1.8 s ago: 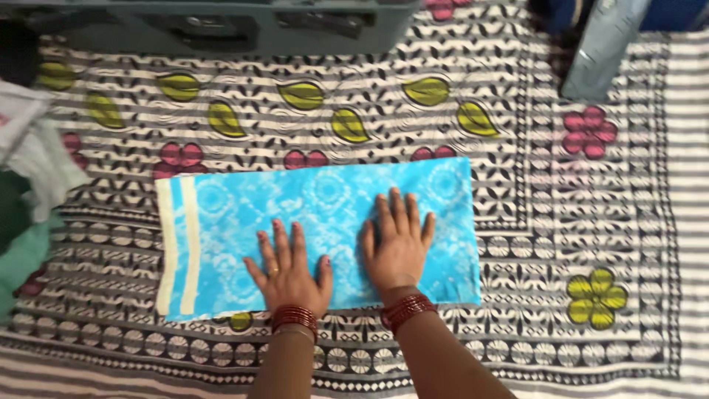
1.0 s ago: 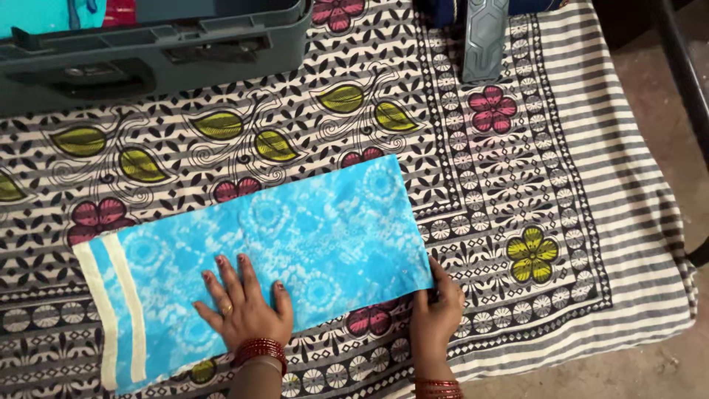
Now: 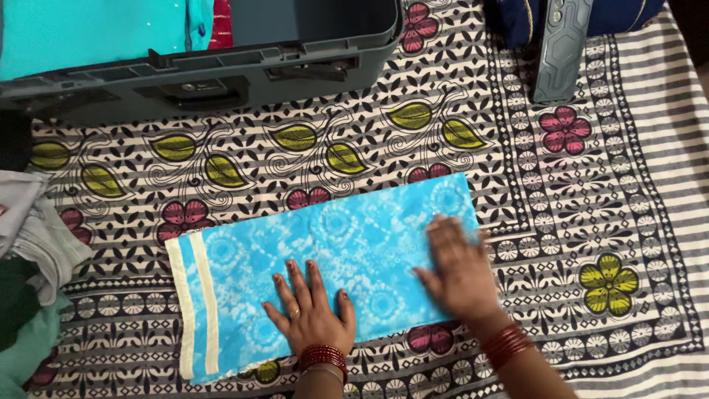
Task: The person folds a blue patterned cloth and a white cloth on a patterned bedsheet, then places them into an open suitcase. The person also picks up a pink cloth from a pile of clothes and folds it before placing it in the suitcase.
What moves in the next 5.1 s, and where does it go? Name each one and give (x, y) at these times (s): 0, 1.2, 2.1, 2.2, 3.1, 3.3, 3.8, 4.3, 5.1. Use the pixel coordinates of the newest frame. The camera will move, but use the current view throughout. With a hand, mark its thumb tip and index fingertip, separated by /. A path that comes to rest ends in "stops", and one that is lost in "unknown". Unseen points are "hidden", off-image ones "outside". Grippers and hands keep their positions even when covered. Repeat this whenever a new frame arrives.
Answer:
left hand: (339, 294)/(306, 262) (341, 292)/(309, 258) (325, 295)/(289, 266) (288, 304)/(248, 277) (220, 248)/(192, 218) (287, 265)/(254, 230) (230, 247)/(194, 219) (323, 283)/(296, 242) (328, 296)/(311, 248)
right hand: (415, 264)/(430, 221) (359, 267)/(380, 231) (348, 278)/(356, 246) (348, 277)/(356, 245) (348, 280)/(357, 248) (347, 281)/(357, 248) (347, 281)/(356, 249) (347, 278)/(357, 247) (327, 271)/(339, 237)

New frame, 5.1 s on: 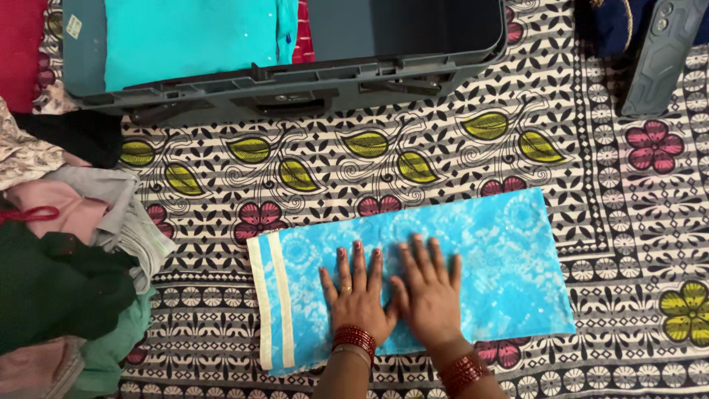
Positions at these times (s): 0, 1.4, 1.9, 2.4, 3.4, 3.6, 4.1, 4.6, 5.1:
blue patterned garment with white embroidery: (410, 280) (410, 280) (399, 270) (402, 271) (330, 288) (320, 298) (307, 294) (312, 291) (314, 286)
left hand: (394, 300)/(375, 251) (398, 279)/(374, 239) (395, 279)/(373, 240) (427, 351)/(417, 294) (271, 275)/(325, 251) (274, 279)/(295, 261) (259, 274)/(273, 258) (268, 271)/(265, 253) (272, 278)/(256, 257)
right hand: (397, 277)/(409, 243) (552, 277)/(567, 283) (552, 293)/(544, 298) (540, 293)/(517, 274) (367, 355)/(358, 309) (310, 373)/(294, 320) (316, 331)/(338, 281) (324, 290)/(351, 243) (325, 287)/(353, 243)

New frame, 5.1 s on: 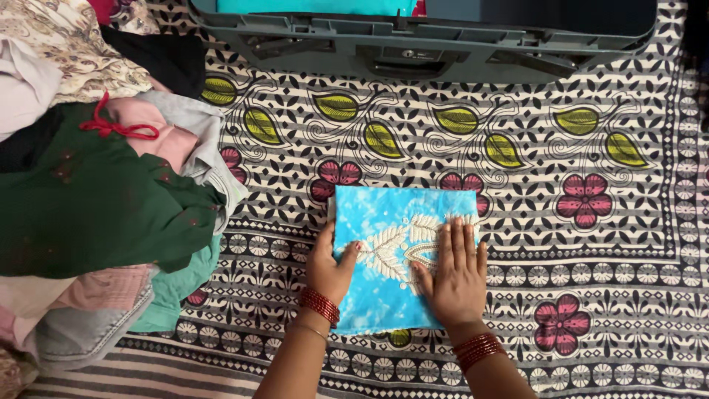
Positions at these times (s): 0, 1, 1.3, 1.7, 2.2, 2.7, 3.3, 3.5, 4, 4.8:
left hand: (357, 244)/(341, 220) (370, 259)/(346, 221) (357, 261)/(338, 225) stops
right hand: (416, 262)/(448, 224) (418, 261)/(447, 224) (424, 261)/(447, 226) (406, 260)/(409, 253) (396, 251)/(402, 248) (400, 248)/(405, 250) (402, 251)/(404, 246) (403, 241)/(403, 239) (395, 242)/(392, 234) (390, 248)/(392, 241)

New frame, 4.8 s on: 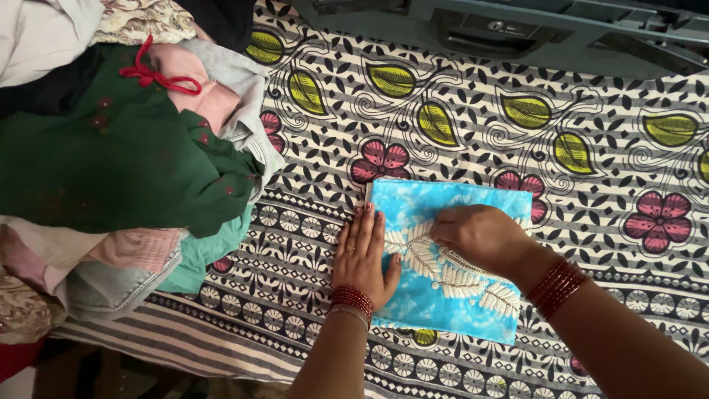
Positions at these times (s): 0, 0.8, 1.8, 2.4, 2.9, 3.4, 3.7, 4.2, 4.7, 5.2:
blue patterned garment with white embroidery: (448, 260) (448, 260) (448, 260) (448, 260) (448, 260) (448, 260) (446, 263) (431, 282) (508, 215) (437, 239)
left hand: (393, 255)/(375, 210) (393, 253)/(376, 208) (383, 219)/(365, 219) (414, 235)/(420, 195) (444, 229)/(416, 182) (407, 275)/(382, 230) (390, 295)/(349, 249) (437, 300)/(392, 254) (376, 181)/(444, 147) (367, 250)/(362, 236)
right hand: (433, 243)/(435, 236) (436, 237)/(434, 229) (469, 227)/(508, 196) (468, 228)/(506, 196) (468, 226)/(499, 195) (470, 231)/(507, 198) (497, 278)/(536, 261) (485, 283)/(485, 262) (546, 313)/(503, 263) (435, 308)/(448, 277)

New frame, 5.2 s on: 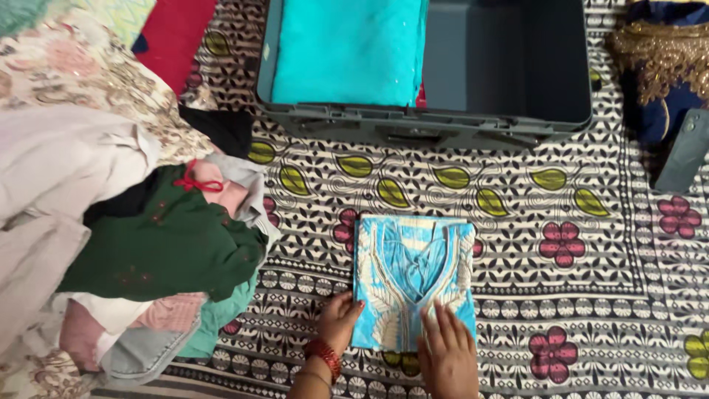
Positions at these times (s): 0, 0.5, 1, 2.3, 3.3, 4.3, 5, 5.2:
blue patterned garment with white embroidery: (414, 283) (415, 286) (417, 291) (427, 234) (500, 119) (477, 76) (479, 75) (481, 68)
left hand: (363, 302)/(358, 293) (365, 296)/(360, 299) (380, 302)/(376, 289) (378, 225)/(379, 197) (468, 112)/(471, 78) (454, 109)/(433, 80) (473, 102)/(448, 64) (473, 101)/(448, 62)
right hand: (421, 339)/(427, 311) (472, 311)/(479, 301) (459, 311)/(451, 309) (479, 243)/(476, 229) (515, 136)/(515, 123) (509, 95)/(508, 80) (514, 43)/(514, 29) (489, 65)/(494, 41)

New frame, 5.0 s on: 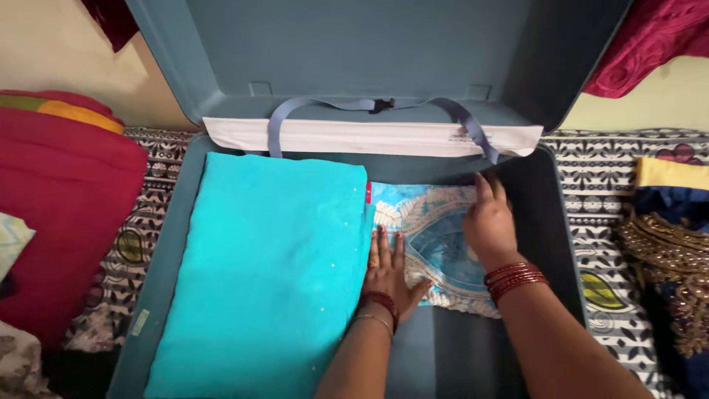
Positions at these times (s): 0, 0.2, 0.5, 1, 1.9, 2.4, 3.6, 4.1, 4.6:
blue patterned garment with white embroidery: (434, 247) (435, 242) (437, 243) (448, 241) stops
left hand: (429, 282)/(396, 232) (429, 280)/(396, 229) (429, 281)/(396, 230) (424, 387)/(396, 305) outside unknown
right hand: (475, 205)/(475, 187) (447, 234)/(451, 205) (451, 246)/(455, 217) (427, 372)/(417, 342) outside outside outside outside outside

